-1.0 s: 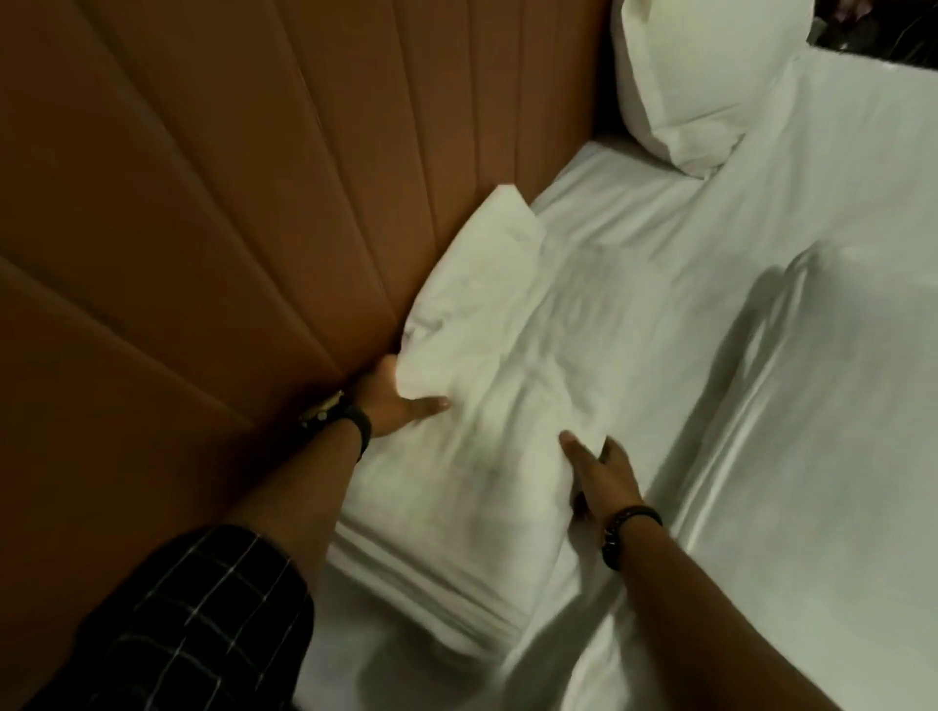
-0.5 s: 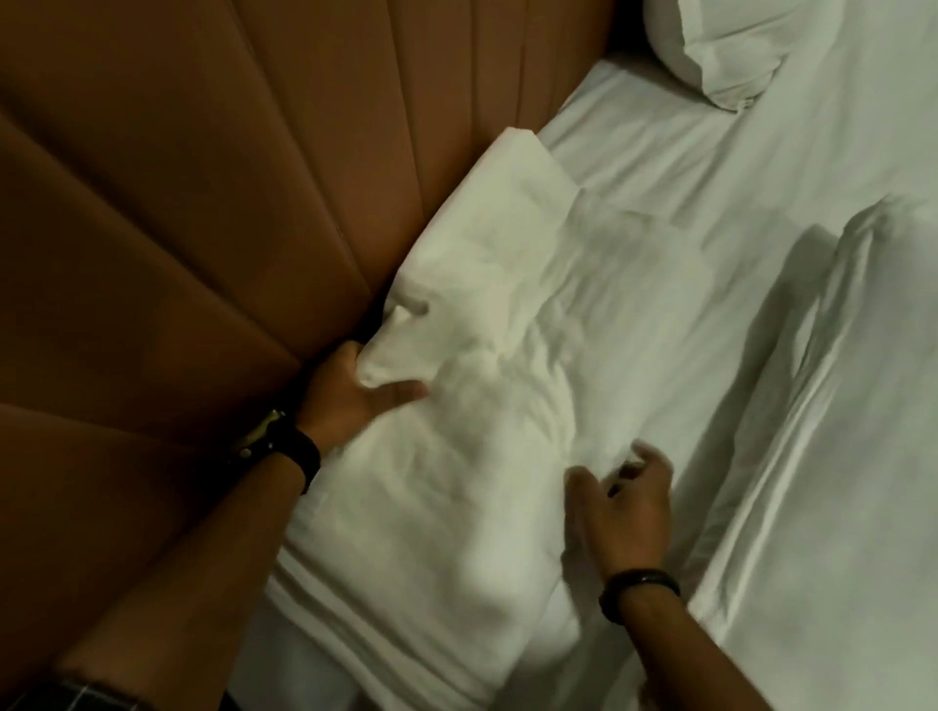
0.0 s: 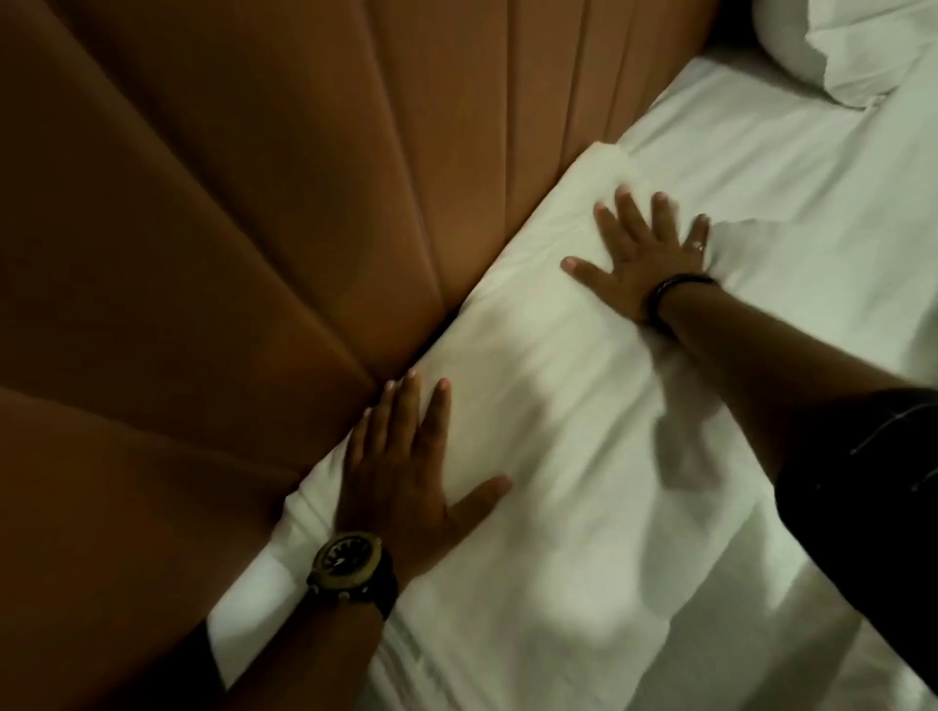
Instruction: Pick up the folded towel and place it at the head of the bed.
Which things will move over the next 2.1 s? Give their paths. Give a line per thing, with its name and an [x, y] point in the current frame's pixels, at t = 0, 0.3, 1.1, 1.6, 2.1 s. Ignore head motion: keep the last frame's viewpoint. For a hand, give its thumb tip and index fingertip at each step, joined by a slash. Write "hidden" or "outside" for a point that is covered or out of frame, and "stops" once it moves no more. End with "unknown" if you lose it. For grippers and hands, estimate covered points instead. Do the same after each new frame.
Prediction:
folded white towel: [550, 447] [563, 479] [915, 707] hidden hidden
white pillow: [879, 344] [879, 344] outside outside [584, 415]
left hand: [501, 474]/[439, 382] [519, 473]/[439, 394] outside unknown
right hand: [569, 262]/[603, 207] [663, 321]/[720, 267] outside unknown

